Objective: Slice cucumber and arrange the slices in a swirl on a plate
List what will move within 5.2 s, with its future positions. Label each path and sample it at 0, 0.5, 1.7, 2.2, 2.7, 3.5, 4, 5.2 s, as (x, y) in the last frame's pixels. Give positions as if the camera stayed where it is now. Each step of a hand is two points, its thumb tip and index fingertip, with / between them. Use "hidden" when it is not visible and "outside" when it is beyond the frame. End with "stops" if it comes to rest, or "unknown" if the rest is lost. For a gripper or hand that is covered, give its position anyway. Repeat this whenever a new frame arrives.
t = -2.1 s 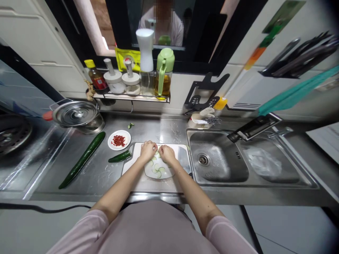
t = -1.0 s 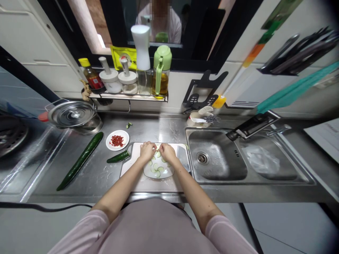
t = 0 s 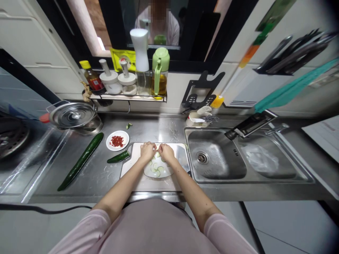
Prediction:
red chili piece: hidden hidden hidden hidden (122, 138) (161, 158) (164, 163) (169, 159)
left hand: (156, 149)/(156, 149) (156, 149)/(156, 148) (128, 144)/(129, 144) (120, 136)/(121, 136) (122, 134)/(122, 136) (162, 156)/(160, 156) (164, 160)/(163, 161) (160, 158)/(161, 156)
right hand: (160, 149)/(160, 149) (165, 147)/(164, 147) (171, 164)/(171, 167) (173, 166)/(173, 169) (173, 166)/(173, 169) (164, 161)/(163, 163) (164, 162)/(165, 164) (171, 159)/(170, 161)

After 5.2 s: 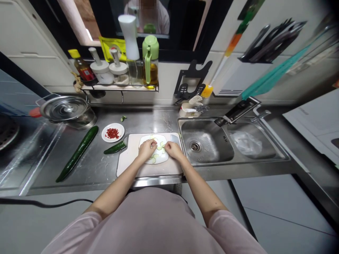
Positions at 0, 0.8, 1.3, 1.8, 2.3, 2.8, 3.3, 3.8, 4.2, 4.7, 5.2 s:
left hand: (155, 145)/(156, 144) (160, 145)/(161, 146) (161, 145)/(161, 146) (160, 145)/(161, 146) (157, 141)/(157, 141) (129, 135)/(129, 135) (115, 125)/(116, 126) (118, 129)/(119, 129) (119, 127)/(119, 126) (115, 124)/(115, 123) (113, 127)/(112, 127)
right hand: (166, 147)/(165, 148) (164, 146)/(164, 146) (164, 146)/(164, 145) (167, 145)/(166, 145) (166, 144)/(166, 146) (165, 147)/(165, 149) (167, 149)/(167, 151) (168, 151)/(169, 154) (168, 151)/(169, 154) (165, 152)/(165, 154) (167, 155)/(167, 157)

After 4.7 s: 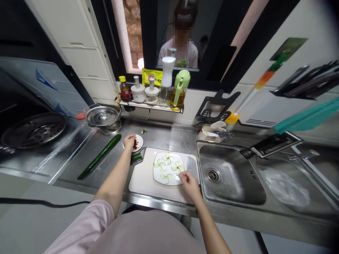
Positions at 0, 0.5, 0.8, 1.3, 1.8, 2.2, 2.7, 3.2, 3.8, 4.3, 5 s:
red chili piece: hidden (131, 142) (134, 143) (164, 160) (165, 163) (166, 165) (166, 175) stops
left hand: (136, 137)/(135, 135) (134, 138)/(133, 138) (136, 139)/(135, 139) (165, 163)/(163, 159) (166, 164)/(163, 161) (164, 165)/(162, 162) (162, 176)/(164, 174) (164, 175)/(165, 175) (165, 175)/(165, 177) (164, 174)/(165, 175) (158, 162)/(159, 162)
right hand: (181, 175)/(180, 178) (182, 179)/(182, 182) (179, 177)/(178, 180) (168, 164)/(166, 163) (167, 166)/(165, 165) (168, 167)/(166, 167) (168, 176)/(167, 177) (168, 176)/(167, 178) (168, 175)/(168, 177) (172, 174)/(171, 174) (179, 173)/(178, 175)

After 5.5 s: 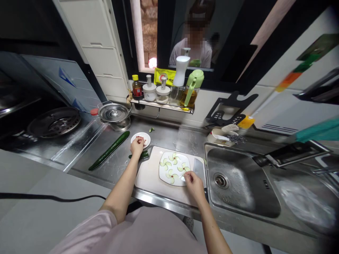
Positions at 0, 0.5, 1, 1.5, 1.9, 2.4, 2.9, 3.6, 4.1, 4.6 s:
red chili piece: hidden hidden (144, 139) (149, 143) (155, 147) (172, 170) (175, 175) (167, 163) stops
right hand: (186, 174)/(185, 176) (189, 175)/(187, 178) (188, 175)/(187, 178) (188, 175)/(186, 178) (181, 171)/(180, 174) (171, 175)/(169, 176) (171, 178)/(170, 180) (168, 164)/(167, 165) stops

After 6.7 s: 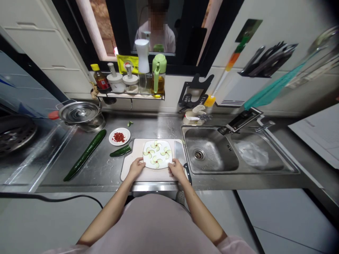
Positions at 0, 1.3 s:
left hand: (145, 163)/(144, 159) (144, 172)/(141, 164)
right hand: (169, 163)/(171, 160) (172, 169)/(175, 166)

